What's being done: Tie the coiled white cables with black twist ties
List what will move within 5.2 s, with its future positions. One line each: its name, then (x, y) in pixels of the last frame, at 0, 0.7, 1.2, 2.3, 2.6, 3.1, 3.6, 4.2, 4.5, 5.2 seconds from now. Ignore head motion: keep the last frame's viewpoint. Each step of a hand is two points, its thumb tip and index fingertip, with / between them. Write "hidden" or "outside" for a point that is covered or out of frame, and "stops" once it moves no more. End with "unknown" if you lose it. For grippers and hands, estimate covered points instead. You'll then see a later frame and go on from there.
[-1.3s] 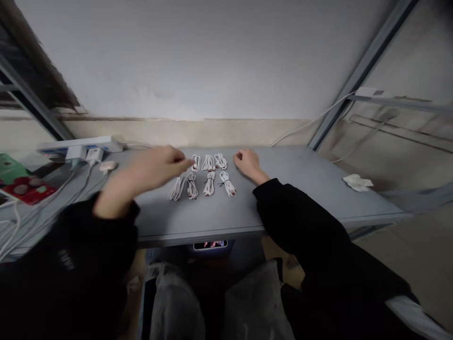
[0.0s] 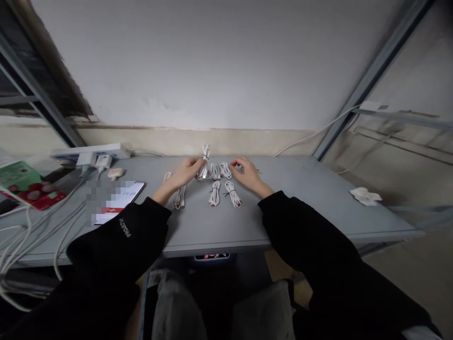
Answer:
coiled white cable: (205, 162) (216, 169) (214, 169) (215, 170) (216, 170) (213, 173) (208, 169) (211, 173) (209, 171) (213, 179)
black twist tie: (205, 157) (216, 169) (216, 168) (215, 169) (215, 170) (214, 171) (218, 168) (215, 169) (216, 167) (221, 167)
left hand: (205, 159)/(204, 171) (218, 173)/(213, 177) (216, 175)/(213, 171) (211, 172)/(214, 171) (212, 174)/(215, 174) (214, 168)/(212, 181) (209, 163)/(205, 170) (212, 163)/(214, 170) (212, 159)/(210, 169) (216, 166)/(210, 179)
right hand: (229, 165)/(230, 168) (215, 174)/(218, 172) (218, 170)/(218, 168) (215, 174)/(214, 173) (214, 174)/(216, 173) (213, 174)/(215, 176) (220, 169)/(220, 170) (216, 168)/(216, 170) (216, 167)/(218, 171) (215, 163)/(223, 167)

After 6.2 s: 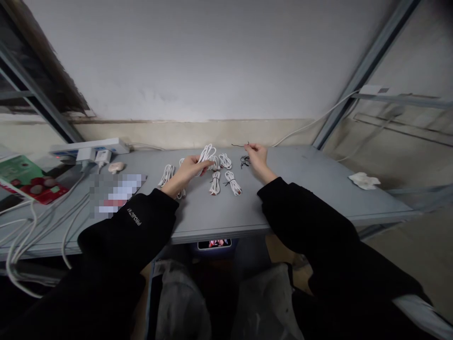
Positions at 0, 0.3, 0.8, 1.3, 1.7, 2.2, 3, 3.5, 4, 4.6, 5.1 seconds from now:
coiled white cable: (206, 157) (198, 160) (197, 184) (195, 192) stops
coiled white cable: (215, 183) (215, 183) (215, 183) (215, 183) (216, 183) (216, 178) (212, 164) (213, 162) (213, 163) (210, 161) (202, 160)
black twist tie: (239, 145) (241, 150) (241, 161) hidden hidden hidden hidden hidden hidden hidden hidden
black twist tie: (216, 179) (216, 179) (216, 179) (216, 179) (216, 178) (217, 177) (214, 160) (215, 162) (215, 161) (217, 159) (218, 156)
left hand: (214, 162)/(204, 171) (202, 165)/(199, 164) (205, 178)/(199, 178) (207, 172)/(201, 169) (221, 185)/(210, 186) (216, 182)/(206, 186) (215, 167)/(218, 169) (219, 157)/(220, 164) (215, 155)/(215, 165) (215, 155)/(210, 163) (205, 151)/(212, 156)
right hand: (244, 144)/(247, 148) (246, 150)/(247, 153) (249, 158)/(248, 159) (248, 160)/(252, 156) (245, 159)/(248, 156) (237, 160)/(239, 156) (215, 161)/(216, 160) (216, 163)/(214, 161) (216, 159)/(216, 162) (219, 159)/(219, 164) (221, 155)/(223, 161)

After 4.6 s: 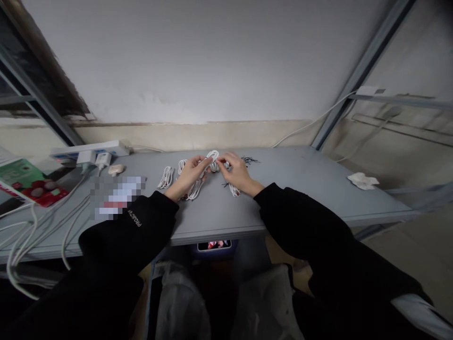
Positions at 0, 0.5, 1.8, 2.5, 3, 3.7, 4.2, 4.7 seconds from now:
coiled white cable: (209, 162) (201, 162) (209, 180) (211, 192) stops
coiled white cable: (234, 189) (234, 189) (234, 189) (234, 189) (236, 183) (231, 179) (217, 165) (212, 162)
black twist tie: (215, 161) (216, 158) (243, 157) hidden hidden hidden hidden hidden
black twist tie: (227, 184) (227, 184) (227, 184) (227, 184) (230, 181) (229, 176) (220, 166) (215, 163)
left hand: (213, 157)/(209, 165) (203, 153)/(210, 158) (221, 175)/(219, 165) (212, 176)/(213, 177) (205, 179)/(202, 177) (210, 167)/(209, 171) (222, 178)/(221, 166) (214, 168)/(216, 165)
right hand: (217, 160)/(217, 166) (220, 157)/(221, 162) (250, 155)/(248, 156) (226, 160)/(228, 162) (222, 178)/(226, 177) (221, 168)/(224, 169) (225, 154)/(228, 155) (220, 158)/(222, 159)

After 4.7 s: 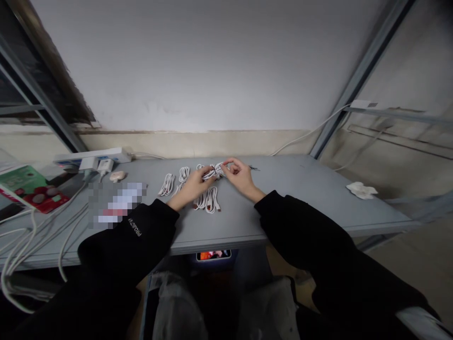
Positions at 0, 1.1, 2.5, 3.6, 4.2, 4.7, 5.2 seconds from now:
coiled white cable: (214, 172) (210, 180) (213, 172) (212, 175) (211, 174) (210, 174) (213, 170)
black twist tie: (217, 171) (212, 180) (214, 173) hidden hidden hidden (216, 170)
left hand: (215, 176)/(217, 173) (209, 182)/(214, 182) (210, 175)/(212, 173) (212, 176)/(213, 178) (212, 175)/(215, 174) stops
right hand: (221, 166)/(223, 167) (215, 181)/(211, 184) (216, 175)/(216, 176) (219, 174)/(217, 175) (220, 173)/(216, 173) (219, 173)/(215, 174) (219, 169)/(218, 172)

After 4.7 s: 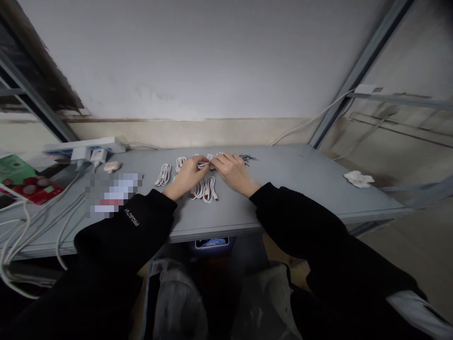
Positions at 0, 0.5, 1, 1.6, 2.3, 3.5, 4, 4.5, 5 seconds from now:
coiled white cable: (207, 163) (209, 159) (210, 156) (210, 154) (206, 161) (206, 159) (227, 183) stops
black twist tie: hidden (213, 159) (214, 155) (213, 154) (214, 161) (244, 145) (242, 142) (223, 152) (218, 159)
left hand: (208, 164)/(210, 164) (210, 164)/(212, 163) (207, 158)/(210, 155) (207, 156)/(210, 153) (210, 162)/(209, 161) (208, 158)/(209, 157) (231, 189)/(230, 187) (216, 161)/(216, 152) (218, 158)/(218, 164)
right hand: (216, 162)/(212, 164) (216, 159)/(215, 162) (216, 155)/(215, 158) (216, 153)/(215, 157) (213, 161)/(212, 162) (239, 143)/(241, 145) (238, 140)/(239, 145) (221, 152)/(220, 153) (215, 163)/(213, 164)

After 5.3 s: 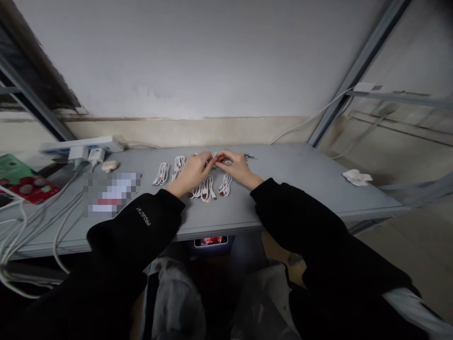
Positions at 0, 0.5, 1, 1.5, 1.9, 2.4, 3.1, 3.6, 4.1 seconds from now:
right hand: (213, 161)/(212, 161) (217, 160)/(212, 160) (220, 160)/(218, 161) (221, 153)/(218, 155) (220, 158)/(222, 163) (219, 158)/(222, 164) (216, 160)/(214, 159) (215, 161)/(216, 163) (213, 156)/(214, 158)

